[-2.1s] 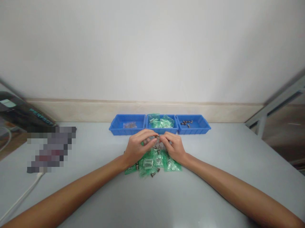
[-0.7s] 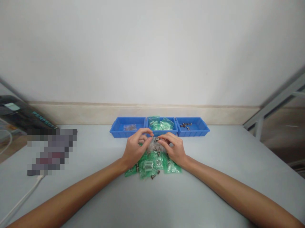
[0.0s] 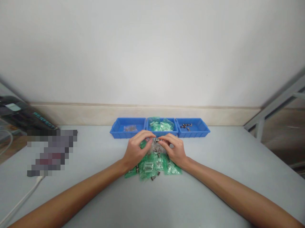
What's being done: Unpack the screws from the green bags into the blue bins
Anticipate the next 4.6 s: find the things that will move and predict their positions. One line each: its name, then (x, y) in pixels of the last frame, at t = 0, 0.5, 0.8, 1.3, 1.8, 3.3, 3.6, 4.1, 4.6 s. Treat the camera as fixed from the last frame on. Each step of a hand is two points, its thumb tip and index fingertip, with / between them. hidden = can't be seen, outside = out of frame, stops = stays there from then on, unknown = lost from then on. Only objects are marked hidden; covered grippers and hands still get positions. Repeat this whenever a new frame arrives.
left hand: (151, 139)/(155, 138) (154, 140)/(155, 139) (153, 138)/(157, 136) (154, 140)/(156, 136) (157, 143)/(158, 141) (152, 139)/(155, 139) stops
right hand: (159, 141)/(157, 140) (162, 139)/(158, 144) (161, 140)/(158, 141) (158, 143)/(155, 143) (160, 142)/(159, 148) (162, 141)/(157, 142) stops

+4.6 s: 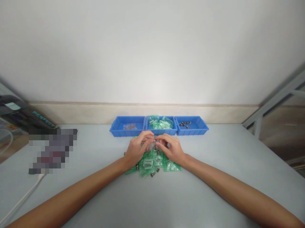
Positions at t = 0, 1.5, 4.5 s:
left hand: (152, 138)/(153, 136) (152, 137)/(155, 137) (139, 161)/(138, 161)

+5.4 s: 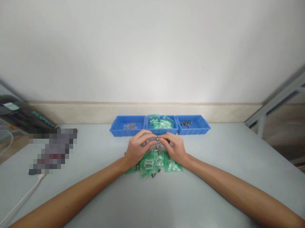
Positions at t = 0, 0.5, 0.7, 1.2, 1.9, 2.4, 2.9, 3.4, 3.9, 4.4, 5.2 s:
dark metal screw: (158, 137) (158, 138) (158, 137) (158, 136) (157, 138) (155, 140) (171, 119) hidden hidden hidden hidden
small green plastic bag: (173, 165) (173, 165) (173, 165) (173, 165) (173, 165) (173, 165) (173, 165) (173, 165) (173, 162) (171, 160) (156, 133)
left hand: (156, 141)/(157, 138) (156, 140)/(157, 138) (154, 140)/(156, 137) (153, 140)/(154, 139) (154, 139)/(154, 143) (155, 140)/(152, 148) (151, 136)/(153, 143) (149, 134)/(152, 138) (150, 134)/(152, 139) (149, 135)/(152, 138) (154, 137)/(152, 134)
right hand: (160, 138)/(157, 140) (160, 138)/(158, 142) (160, 138)/(159, 143) (161, 138)/(159, 143) (160, 140)/(157, 141) (157, 143)/(154, 142) (171, 117)/(170, 120) (170, 148)/(168, 147) (174, 164)/(175, 156) (174, 159)/(175, 156) (159, 137)/(159, 133)

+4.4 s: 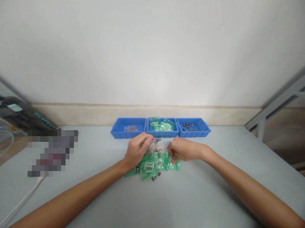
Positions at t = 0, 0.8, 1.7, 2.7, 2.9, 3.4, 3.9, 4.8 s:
small green plastic bag: (172, 163) (157, 136) (156, 141) stops
left hand: (150, 137)/(153, 141) (154, 139)/(153, 137) (154, 140)/(150, 147) (156, 143)/(155, 142) (156, 143)/(155, 142) (156, 142)/(155, 140) (155, 140)/(154, 141) (154, 140)/(154, 137)
right hand: (174, 162)/(176, 159) (160, 139)/(160, 136) (158, 141)/(161, 147) (160, 140)/(164, 146) (161, 140)/(164, 146) (162, 140)/(164, 146) (159, 141)/(162, 146) (159, 142)/(163, 149)

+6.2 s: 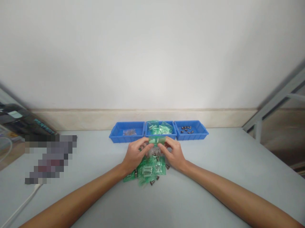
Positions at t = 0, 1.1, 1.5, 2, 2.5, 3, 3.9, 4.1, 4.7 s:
left hand: (153, 143)/(150, 147) (153, 144)/(148, 152) (154, 144)/(147, 153) (153, 144)/(145, 156) (154, 144)/(148, 150) (155, 146)/(148, 153) (152, 143)/(147, 154) stops

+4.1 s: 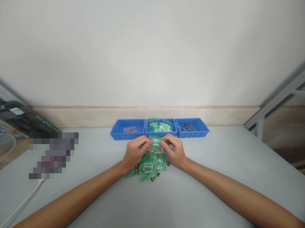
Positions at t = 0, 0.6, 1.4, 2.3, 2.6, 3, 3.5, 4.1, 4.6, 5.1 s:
small green plastic bag: (156, 144) (156, 143) (157, 141) (162, 126) stops
dark metal screw: (168, 164) (168, 164) (168, 164) (168, 164) (168, 164) (168, 164) (167, 155) (159, 140) (157, 143) (156, 142)
left hand: (153, 140)/(148, 150) (152, 140)/(147, 151) (155, 144)/(153, 141) (151, 140)/(150, 131) (150, 140)/(150, 133) (150, 139)/(150, 133) (150, 139)/(150, 133) (150, 139)/(150, 133) (151, 139)/(151, 135) (151, 139)/(152, 139)
right hand: (160, 141)/(161, 144) (160, 141)/(161, 146) (161, 140)/(160, 142) (169, 127)/(166, 126) (166, 131)/(164, 134) (167, 133)/(165, 133) (171, 155)/(173, 158) (161, 141)/(156, 138) (155, 145)/(156, 144) (158, 142)/(156, 143)

